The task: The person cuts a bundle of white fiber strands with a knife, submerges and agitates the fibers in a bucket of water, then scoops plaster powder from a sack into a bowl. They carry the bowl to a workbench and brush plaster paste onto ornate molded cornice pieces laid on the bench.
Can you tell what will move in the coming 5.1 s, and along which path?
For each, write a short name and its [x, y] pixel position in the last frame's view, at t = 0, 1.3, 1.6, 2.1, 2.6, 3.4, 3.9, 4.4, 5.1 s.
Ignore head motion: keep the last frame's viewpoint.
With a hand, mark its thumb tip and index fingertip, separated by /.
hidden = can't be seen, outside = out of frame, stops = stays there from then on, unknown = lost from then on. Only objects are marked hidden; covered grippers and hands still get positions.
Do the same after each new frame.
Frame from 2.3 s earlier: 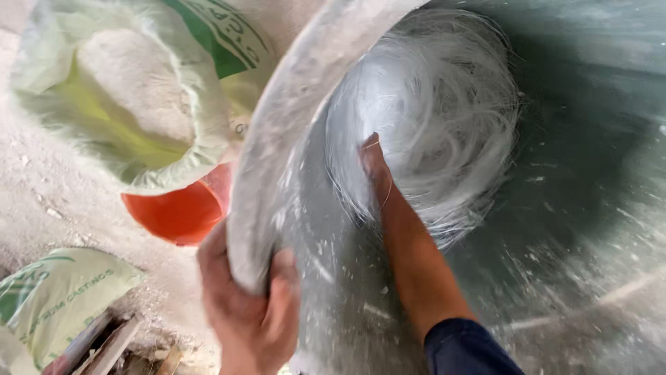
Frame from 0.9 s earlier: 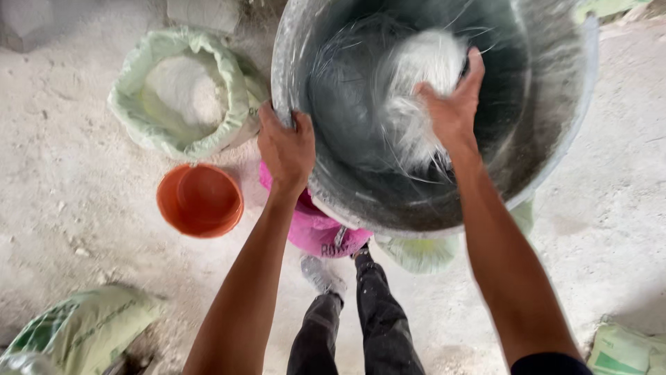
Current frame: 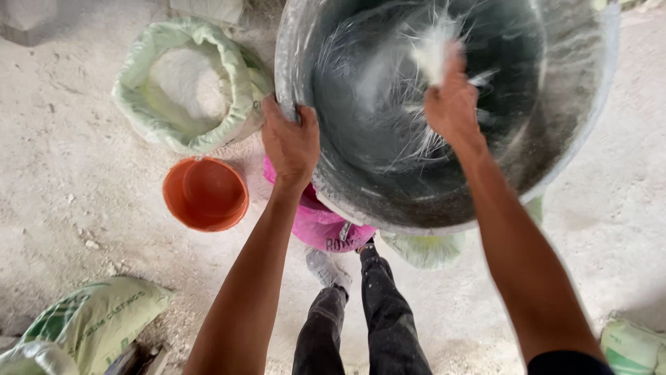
large grey bucket: [442, 89] [440, 61] [388, 58] [426, 40] [438, 59] [443, 71] [442, 71] [442, 60] [442, 55]
bundle of white fiber strands: [432, 73] [389, 78] [383, 96] [380, 46] [435, 64] [440, 77] [415, 84] [398, 88] [387, 101]
left hand: [300, 105]/[282, 93] [298, 122]/[283, 116] [294, 130]/[278, 120] [296, 119]/[282, 114] [300, 119]/[283, 117] [297, 116]/[277, 102] [300, 119]/[284, 113] [296, 127]/[283, 118] [295, 137]/[282, 129]
right hand: [433, 79]/[467, 34] [401, 103]/[399, 100] [386, 95]/[389, 94] [374, 48]/[374, 40] [432, 88]/[463, 42] [414, 103]/[440, 61] [416, 107]/[431, 71] [405, 117]/[415, 91] [421, 117]/[422, 96]

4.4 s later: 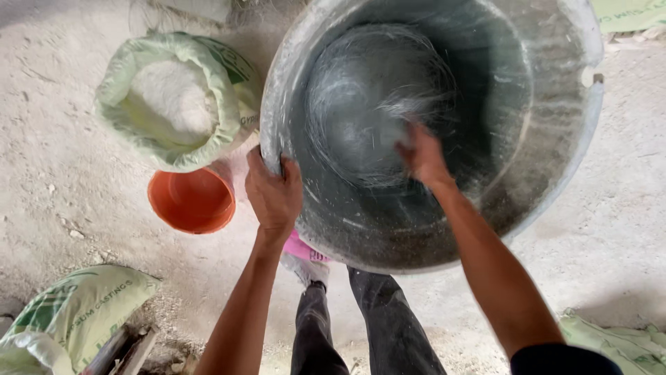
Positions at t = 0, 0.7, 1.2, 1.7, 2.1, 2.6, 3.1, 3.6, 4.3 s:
large grey bucket: [432, 120] [433, 109] [378, 109] [426, 101] [433, 120] [432, 176] stops
bundle of white fiber strands: [390, 106] [378, 118] [372, 115] [410, 103] [435, 114] [435, 140] [439, 144] [440, 139] [426, 153]
left hand: [283, 157]/[270, 147] [283, 167]/[269, 157] [277, 178]/[259, 175] [287, 163]/[273, 155] [294, 148]/[276, 144] [276, 242]/[248, 207] [190, 304]/[163, 275] [222, 319]/[193, 289] [252, 306]/[229, 273]
right hand: [395, 136]/[407, 110] [411, 137]/[414, 114] [375, 71]/[381, 68] [450, 79]/[452, 86] [416, 128]/[461, 86] [417, 162]/[470, 138] [430, 163]/[481, 152] [436, 166]/[494, 136] [476, 144]/[509, 114]

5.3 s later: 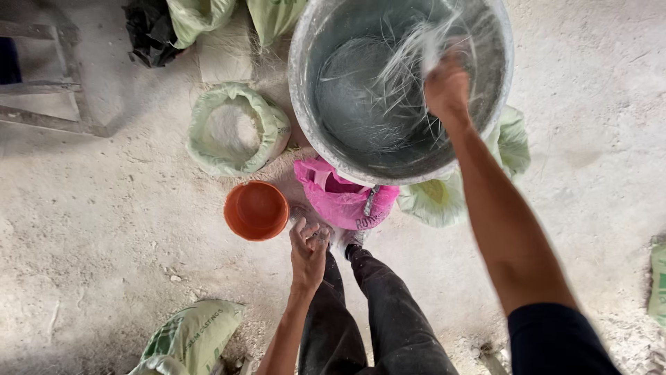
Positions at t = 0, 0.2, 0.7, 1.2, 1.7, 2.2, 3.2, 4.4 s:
bundle of white fiber strands: [416, 63] [411, 65] [402, 80] [371, 104] [371, 104] hidden hidden hidden
open green sack of plaster powder: [236, 129] [236, 129] [236, 129] [236, 129] [236, 129] [236, 129] [256, 145] [243, 152]
left hand: [326, 231]/[303, 219] [319, 238]/[297, 226] [295, 244]/[273, 229] [236, 197]/[224, 176] [100, 133]/[109, 131] [191, 157]/[183, 144] [229, 147]/[229, 135] [220, 158]/[224, 145]
right hand: [426, 85]/[444, 44] [436, 72]/[466, 37] [435, 71]/[461, 33] [458, 74]/[471, 60] [277, 210]/[271, 207] [225, 163]/[235, 159] [255, 126]/[281, 126] [280, 203]/[273, 193]

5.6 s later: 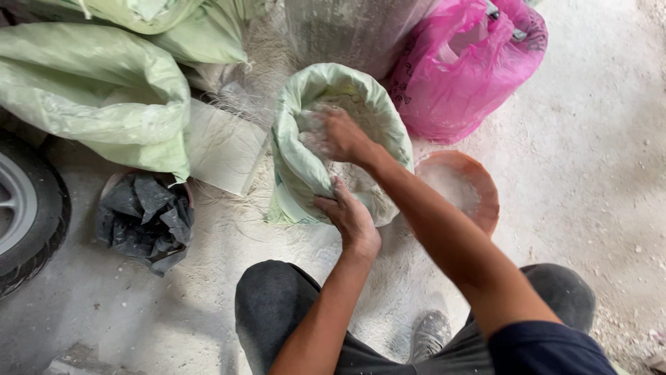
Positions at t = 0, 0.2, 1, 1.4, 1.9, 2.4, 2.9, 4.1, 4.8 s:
left hand: [334, 179]/[317, 190] [335, 179]/[321, 189] [341, 173]/[329, 181] [334, 177]/[322, 186] [332, 178]/[316, 188] [335, 177]/[321, 191] stops
right hand: [327, 140]/[311, 125] [314, 154]/[307, 135] [361, 132]/[347, 137] [435, 138]/[421, 141] [457, 184]/[444, 183] [433, 153]/[435, 153] [354, 161]/[352, 145] [450, 136]/[420, 141] [433, 172]/[438, 169]

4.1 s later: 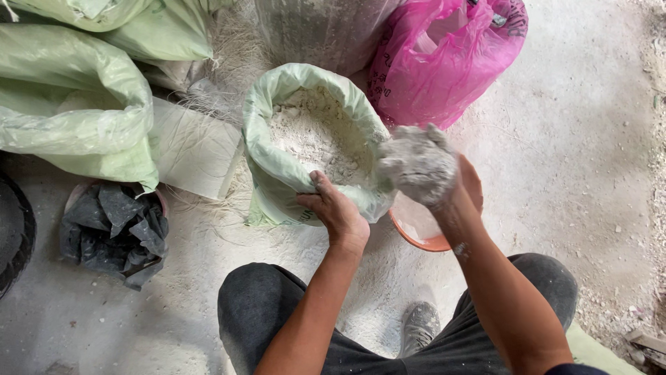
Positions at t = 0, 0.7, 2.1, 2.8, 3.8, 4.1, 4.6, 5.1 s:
left hand: [312, 174]/[299, 187] [315, 174]/[303, 185] [316, 173]/[308, 184] [315, 177]/[301, 190] [321, 174]/[316, 180] [320, 172]/[315, 179] [317, 175]/[307, 183] [315, 176]/[306, 184]
right hand: [430, 127]/[400, 133] [415, 163]/[421, 160] [423, 127]/[394, 130] [433, 180]/[432, 186] [330, 163]/[321, 171] [361, 128]/[343, 130] [453, 161]/[437, 156] [437, 182]/[429, 185]

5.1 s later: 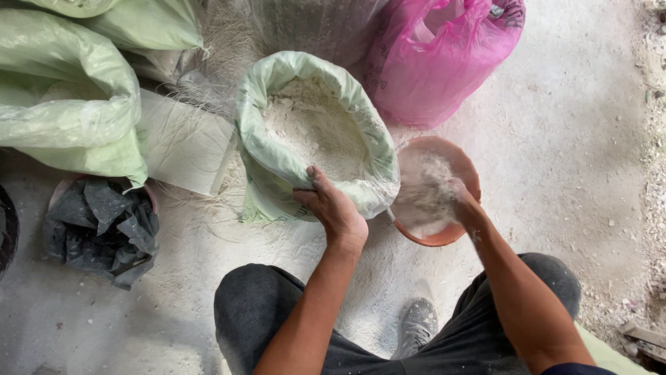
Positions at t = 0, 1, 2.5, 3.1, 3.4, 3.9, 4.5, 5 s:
open green sack of plaster powder: [315, 135] [315, 134] [317, 138] [310, 137] [310, 139] [309, 141] [311, 143] [316, 151]
left hand: [310, 168]/[300, 178] [316, 167]/[313, 176] [305, 166]/[294, 177] [302, 174]/[298, 176] [312, 169]/[310, 174] [311, 166]/[303, 171] [306, 168]/[296, 172] [431, 253]/[409, 216]
right hand: [433, 176]/[425, 179] [325, 171]/[334, 181] [425, 181]/[430, 188] [307, 181]/[306, 172] [310, 186]/[311, 186] [392, 146]/[372, 144] [431, 184]/[426, 183] [434, 187]/[435, 186]

